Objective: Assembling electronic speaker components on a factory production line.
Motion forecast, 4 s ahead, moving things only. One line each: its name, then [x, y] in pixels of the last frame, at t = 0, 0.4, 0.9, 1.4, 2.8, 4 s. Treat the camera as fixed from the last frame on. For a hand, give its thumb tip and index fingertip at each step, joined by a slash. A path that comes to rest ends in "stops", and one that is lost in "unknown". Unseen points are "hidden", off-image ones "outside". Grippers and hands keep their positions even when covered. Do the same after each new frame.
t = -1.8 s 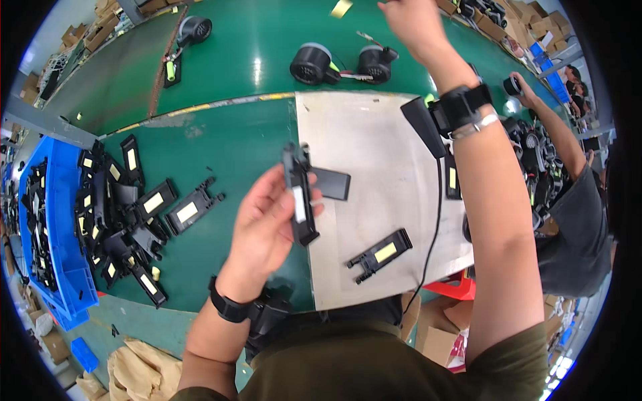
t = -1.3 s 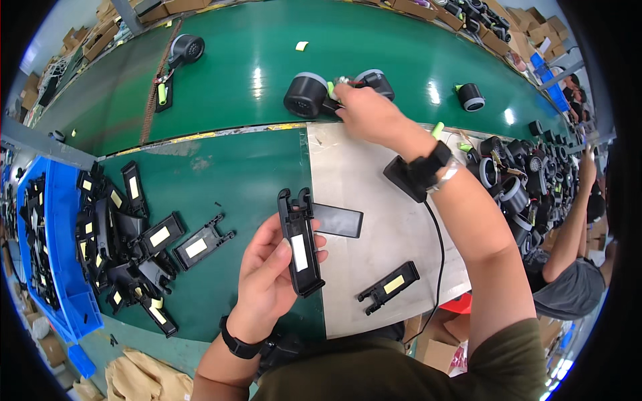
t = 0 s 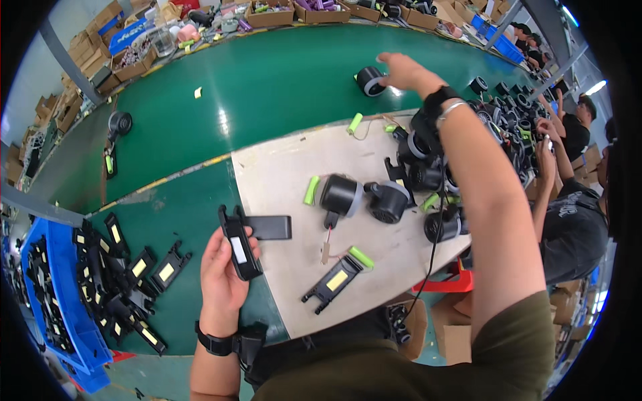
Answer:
black plastic handle housing with white adhesive strip: [240, 244] [243, 246] [125, 367] [188, 368] [239, 319] [209, 297]
round black speaker unit with grey rim, circuit board and green battery: [370, 81] [362, 54] hidden [230, 149] [275, 144] [275, 144]
left hand: [222, 241]/[234, 226] [227, 245]/[237, 227] [108, 362]/[114, 326] [176, 376]/[178, 342] [229, 312]/[234, 288] [197, 277]/[208, 262]
right hand: [381, 84]/[376, 61] [367, 74]/[355, 44] outside [250, 169]/[223, 123] [397, 383]/[394, 385] [506, 355]/[502, 359]

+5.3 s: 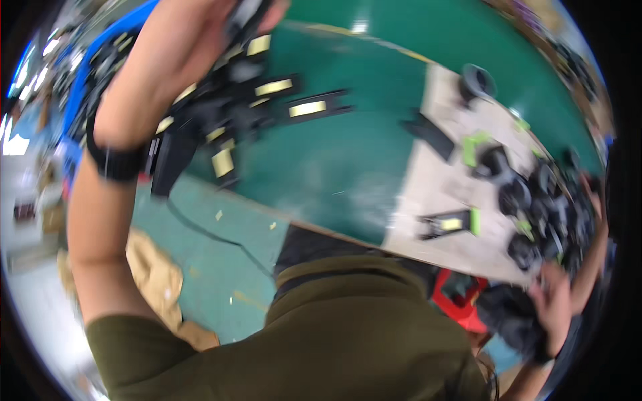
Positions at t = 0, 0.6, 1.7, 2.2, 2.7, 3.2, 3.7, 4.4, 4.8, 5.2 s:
black plastic handle housing with white adhesive strip: [246, 18] [358, 139] [403, 178] [400, 181] [400, 165] [419, 184] [418, 180] [426, 182] [434, 183] [434, 191]
round black speaker unit with grey rim, circuit board and green battery: [476, 83] [476, 83] [464, 131] [459, 133] [449, 146] [445, 171] hidden hidden hidden [440, 172]
left hand: outside [346, 120]/[368, 117] [399, 165]/[407, 155] [402, 174]/[410, 162] [402, 168]/[404, 143] [426, 184]/[426, 159] [427, 190]/[427, 160] [426, 195]/[429, 165] [430, 199]/[437, 168] [429, 203]/[433, 174]
right hand: [532, 286]/[539, 270] [454, 139]/[458, 132] [409, 187]/[419, 178] [447, 176]/[454, 168] [442, 173]/[447, 166] [440, 181]/[450, 181] [438, 187]/[447, 185] [436, 195]/[447, 189] [445, 204]/[452, 192] [447, 204]/[453, 200]

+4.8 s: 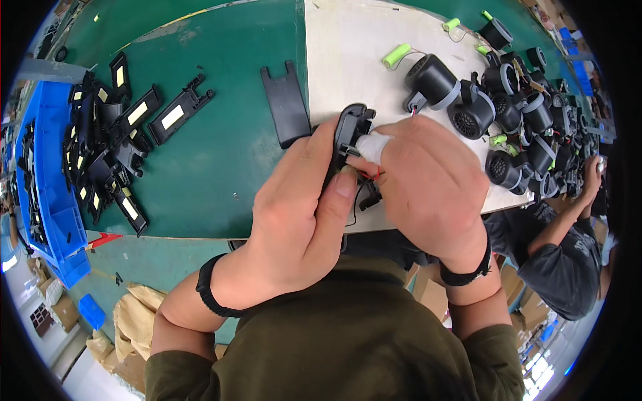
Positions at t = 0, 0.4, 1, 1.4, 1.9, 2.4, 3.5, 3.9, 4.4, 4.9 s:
black plastic handle housing with white adhesive strip: [344, 143] [353, 153] [358, 160] [347, 169] [350, 168] [353, 162] [353, 170] [356, 172] [364, 171] [370, 173]
round black speaker unit with grey rim, circuit board and green battery: hidden [338, 127] [336, 136] [331, 147] [333, 142] [330, 132] [345, 141] [351, 143] [347, 150] [347, 151]
left hand: [342, 172]/[343, 119] [348, 176]/[347, 128] [346, 194]/[348, 139] [345, 190]/[349, 144] [344, 191]/[349, 142] [350, 187]/[357, 137] [350, 197]/[354, 145] [354, 196]/[357, 143] [351, 206]/[354, 148] [352, 212]/[356, 154]
right hand: [376, 168]/[378, 150] [382, 164]/[387, 158] [391, 178]/[404, 182] [381, 176]/[392, 177] [384, 177]/[391, 168] [390, 174]/[393, 162] [383, 207]/[393, 183] [382, 188]/[392, 172] [388, 195]/[390, 177] [389, 195]/[395, 183]

